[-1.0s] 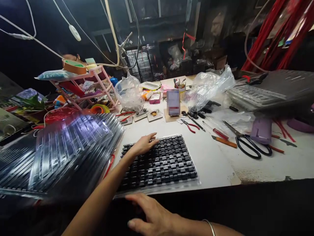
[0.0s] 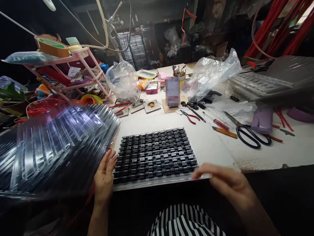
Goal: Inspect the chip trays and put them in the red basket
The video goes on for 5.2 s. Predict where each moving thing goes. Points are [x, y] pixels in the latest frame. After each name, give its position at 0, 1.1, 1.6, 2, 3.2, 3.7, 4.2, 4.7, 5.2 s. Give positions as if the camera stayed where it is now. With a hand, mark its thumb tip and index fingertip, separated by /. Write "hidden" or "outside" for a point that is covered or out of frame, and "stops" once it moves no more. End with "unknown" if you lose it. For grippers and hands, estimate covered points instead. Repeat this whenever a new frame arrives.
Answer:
clear ribbed plastic chip tray: [155, 158] [153, 145] [152, 147] [151, 148] [150, 139] [157, 138] [166, 154] [161, 152] [161, 146]
clear ribbed plastic chip tray: [59, 139] [59, 139] [59, 139] [59, 139] [59, 139] [77, 129] [131, 141] [162, 148] [161, 144]
left hand: [81, 157]/[79, 148] [81, 145]/[82, 139] [79, 145]/[82, 138] [81, 144]/[83, 137] [82, 162]/[83, 155] [35, 134]/[50, 126] unknown

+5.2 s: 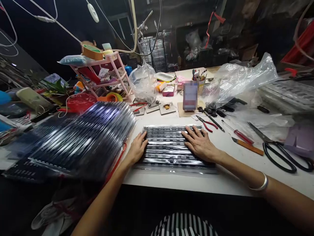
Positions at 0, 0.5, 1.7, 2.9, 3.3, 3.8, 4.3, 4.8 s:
left hand: [114, 139]/[113, 132] [112, 144]/[110, 135] [117, 141]/[117, 132] [138, 140]/[139, 129] [139, 141]/[141, 132] [135, 142]/[135, 130] [139, 141]/[138, 131] [146, 140]/[143, 133]
right hand: [154, 141]/[150, 131] [149, 146]/[145, 134] [151, 142]/[150, 130] [175, 120]/[168, 118] [168, 126]/[167, 125] [147, 142]/[146, 127] [165, 125]/[164, 121] [163, 127]/[159, 123]

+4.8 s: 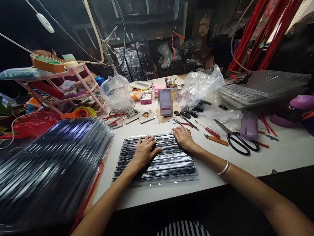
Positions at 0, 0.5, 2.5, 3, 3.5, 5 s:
clear ribbed plastic chip tray: [155, 159] [155, 159] [151, 172] [166, 181] [160, 158] [155, 157]
clear ribbed plastic chip tray: [155, 157] [155, 157] [150, 171] [167, 181] [159, 161] [154, 159]
left hand: [127, 148]/[124, 141] [123, 150]/[124, 140] [77, 223]/[87, 199] [62, 190]/[77, 172] [86, 149]/[85, 157] [107, 150]/[106, 139]

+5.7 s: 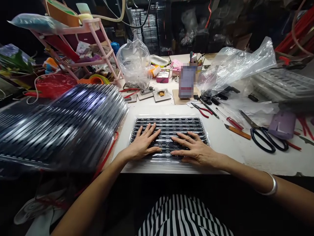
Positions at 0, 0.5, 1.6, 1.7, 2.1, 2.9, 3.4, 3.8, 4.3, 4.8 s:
clear ribbed plastic chip tray: [168, 140] [168, 140] [168, 140] [168, 140] [168, 138] [166, 132] [181, 96] [156, 71] [134, 74] [127, 80]
left hand: [127, 148]/[127, 129] [129, 144]/[130, 129] [121, 139]/[121, 127] [108, 136]/[109, 125] [100, 138]/[101, 130] [82, 135]/[90, 128] [81, 105]/[97, 107] [87, 107]/[88, 103] [68, 116]/[70, 111] [67, 120]/[69, 115]
right hand: [149, 158]/[138, 152] [142, 155]/[137, 155] [150, 152]/[145, 132] [159, 142]/[157, 127] [168, 132]/[169, 126] [174, 126]/[176, 114] [204, 98]/[206, 84] [194, 98]/[185, 90] [174, 131]/[168, 133] [179, 131]/[170, 136]

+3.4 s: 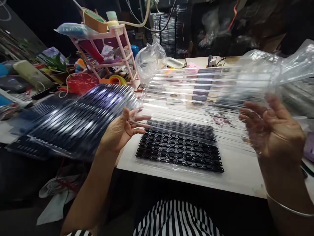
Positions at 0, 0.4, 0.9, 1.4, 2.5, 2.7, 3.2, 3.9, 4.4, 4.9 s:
clear ribbed plastic chip tray: [201, 105] [174, 76] [149, 79] [141, 85] [150, 69] [155, 72] [147, 72] [191, 137] [182, 147] [181, 147]
left hand: [97, 106]/[110, 108] [102, 108]/[103, 104] [84, 114]/[86, 111] [82, 117]/[85, 113] [81, 117]/[80, 113] [81, 120]/[81, 115] [77, 123]/[76, 119] [104, 134]/[105, 128] [103, 149]/[106, 143] [136, 137]/[133, 124]
right hand: [229, 110]/[234, 94] [217, 108]/[206, 98] [188, 141]/[180, 142] [193, 142]/[182, 146] [166, 160]/[156, 157] [145, 171]/[138, 166] [153, 170]/[144, 166] [214, 138]/[208, 121] [184, 140]/[184, 132] [150, 151]/[149, 130]

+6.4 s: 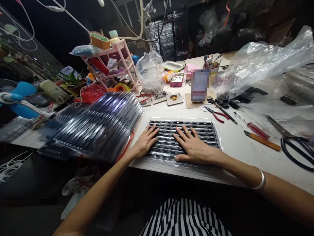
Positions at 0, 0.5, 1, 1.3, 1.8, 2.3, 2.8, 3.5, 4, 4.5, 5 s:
left hand: [123, 137]/[125, 128] [116, 136]/[119, 124] [110, 141]/[114, 130] [112, 137]/[115, 126] [107, 149]/[111, 147] [107, 149]/[114, 153] [103, 142]/[112, 142] [130, 137]/[130, 125] [120, 129]/[118, 120] [109, 131]/[112, 130] [102, 145]/[112, 146]
right hand: [141, 158]/[140, 133] [113, 154]/[117, 134] [120, 156]/[117, 137] [117, 157]/[115, 138] [152, 145]/[147, 134] [151, 145]/[146, 134] [151, 145]/[145, 134] [148, 138]/[147, 123] stops

